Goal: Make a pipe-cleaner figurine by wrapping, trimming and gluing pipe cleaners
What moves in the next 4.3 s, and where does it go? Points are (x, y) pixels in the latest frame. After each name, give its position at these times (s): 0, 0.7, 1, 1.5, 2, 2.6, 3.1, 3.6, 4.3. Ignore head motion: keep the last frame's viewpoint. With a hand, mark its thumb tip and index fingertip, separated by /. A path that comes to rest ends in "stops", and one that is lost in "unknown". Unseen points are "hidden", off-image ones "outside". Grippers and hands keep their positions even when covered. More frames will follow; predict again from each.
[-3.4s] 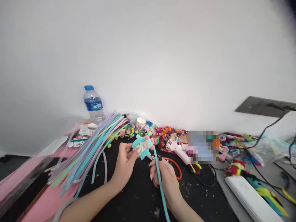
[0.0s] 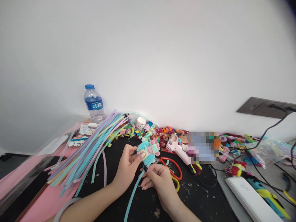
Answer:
teal and pink pipe-cleaner figurine: (148, 150) (146, 148) (148, 150) (143, 145) (144, 145) (144, 146) (144, 146) (141, 140) (147, 149)
long teal pipe cleaner: (133, 192) (165, 185) (165, 172) (166, 168) (170, 170) (175, 167) (174, 170) (173, 170) (177, 165)
left hand: (142, 153)/(137, 152) (142, 148)/(137, 139) (143, 150)/(139, 138) (141, 146)/(143, 142) (143, 148)/(141, 142) (144, 148)/(141, 143) (146, 151)/(143, 142) (141, 145)/(138, 138) (144, 150)/(145, 143)
right hand: (144, 166)/(144, 176) (159, 158)/(159, 172) (165, 155)/(162, 161) (163, 157)/(158, 150) (166, 156)/(163, 151) (171, 152)/(168, 149) (171, 152)/(169, 150) (170, 153)/(168, 150) (174, 152)/(171, 153)

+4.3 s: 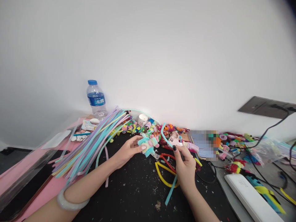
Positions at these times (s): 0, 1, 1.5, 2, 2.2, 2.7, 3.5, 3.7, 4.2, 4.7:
teal and pink pipe-cleaner figurine: (148, 146) (149, 157) (148, 155) stops
long teal pipe cleaner: (178, 162) (174, 178) (174, 178) (174, 177) stops
left hand: (146, 146)/(147, 139) (146, 149)/(148, 146) (145, 145)/(148, 141) (145, 146)/(147, 144) (145, 147)/(148, 144) (145, 147)/(148, 140) (144, 145)/(145, 139) stops
right hand: (175, 149)/(172, 150) (166, 155)/(173, 167) (167, 153)/(174, 164) (162, 154)/(160, 158) (163, 153)/(160, 155) (163, 154)/(158, 154) stops

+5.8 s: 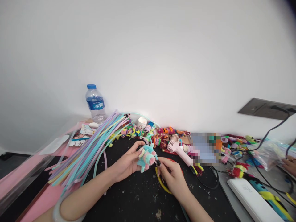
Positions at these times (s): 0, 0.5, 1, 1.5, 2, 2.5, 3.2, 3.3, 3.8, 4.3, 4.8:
long teal pipe cleaner: (170, 183) (171, 182) (174, 180) (173, 180) (172, 180) (172, 183) (171, 181) (171, 180) (164, 187) (161, 188) (146, 189)
left hand: (143, 148)/(145, 146) (143, 148)/(145, 142) (144, 151)/(148, 144) (144, 150)/(147, 147) (144, 147)/(145, 148) (142, 148)/(142, 147) (143, 148)/(143, 148) (143, 148)/(143, 148) (146, 151)/(143, 152) (145, 151)/(143, 153) (139, 147)/(138, 149)
right hand: (158, 163)/(151, 160) (160, 162)/(154, 160) (163, 157)/(158, 158) (162, 158)/(156, 157) (161, 158)/(155, 158) (160, 159)/(155, 159) (162, 160)/(158, 159) (162, 161)/(158, 159) (157, 169)/(152, 166) (153, 172)/(149, 174) (150, 173)/(150, 178)

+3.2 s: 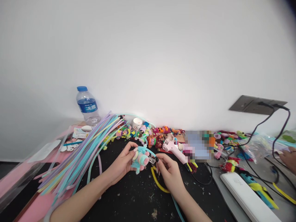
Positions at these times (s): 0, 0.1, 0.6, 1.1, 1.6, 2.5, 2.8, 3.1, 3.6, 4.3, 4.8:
teal and pink pipe-cleaner figurine: (140, 160) (140, 159) (138, 157) (139, 157) (138, 155) (144, 155) (144, 155) (145, 154) (144, 151) stops
long teal pipe cleaner: (166, 179) (166, 179) (159, 186) (156, 188) (142, 190) (126, 189) (128, 184) (129, 183) (128, 181) (126, 186) (127, 189)
left hand: (138, 149)/(138, 148) (138, 149)/(138, 149) (141, 151)/(138, 153) (140, 152)/(139, 154) (134, 148)/(133, 150) (136, 153)/(133, 151) (138, 154)/(133, 152) (138, 154)/(132, 151) (137, 153)/(132, 150) (139, 150)/(134, 151) (139, 151)/(135, 154)
right hand: (157, 160)/(153, 158) (157, 160)/(154, 159) (152, 169)/(147, 166) (148, 172)/(145, 174) (145, 174)/(145, 178) (143, 168)/(142, 176) (144, 167)/(144, 175) (144, 167)/(143, 173) (143, 165)/(143, 167) (146, 162)/(145, 166) (143, 161)/(144, 166)

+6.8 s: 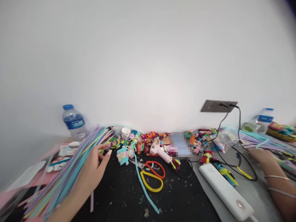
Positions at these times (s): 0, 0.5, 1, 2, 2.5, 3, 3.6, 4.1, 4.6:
teal and pink pipe-cleaner figurine: (125, 155) (125, 155) (125, 155) (129, 152) (128, 161) (129, 163) (127, 160) (129, 163) (127, 160)
long teal pipe cleaner: (142, 185) (142, 185) (142, 185) (147, 178) stops
left hand: (109, 152)/(106, 148) (84, 178)/(82, 170) (115, 172)/(115, 165) (124, 153)/(123, 148) (123, 152)/(126, 151) (125, 154)/(127, 154) (123, 152)/(125, 149) (125, 155)/(128, 152) (122, 152)/(124, 149)

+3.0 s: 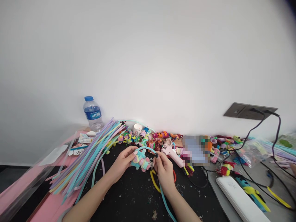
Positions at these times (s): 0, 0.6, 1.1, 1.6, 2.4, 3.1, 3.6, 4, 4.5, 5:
teal and pink pipe-cleaner figurine: (141, 160) (139, 157) (141, 161) (139, 157) stops
long teal pipe cleaner: (160, 182) (160, 182) (160, 180) (160, 181) (160, 183) (160, 184) (157, 185) (154, 186) (151, 187) (147, 188)
left hand: (137, 151)/(139, 151) (136, 149)/(137, 146) (137, 152)/(140, 150) (135, 148)/(136, 146) (134, 148)/(135, 144) (134, 148)/(135, 148) (136, 152)/(137, 150) (136, 152)/(138, 151) (136, 153)/(136, 151) (133, 151)/(133, 153)

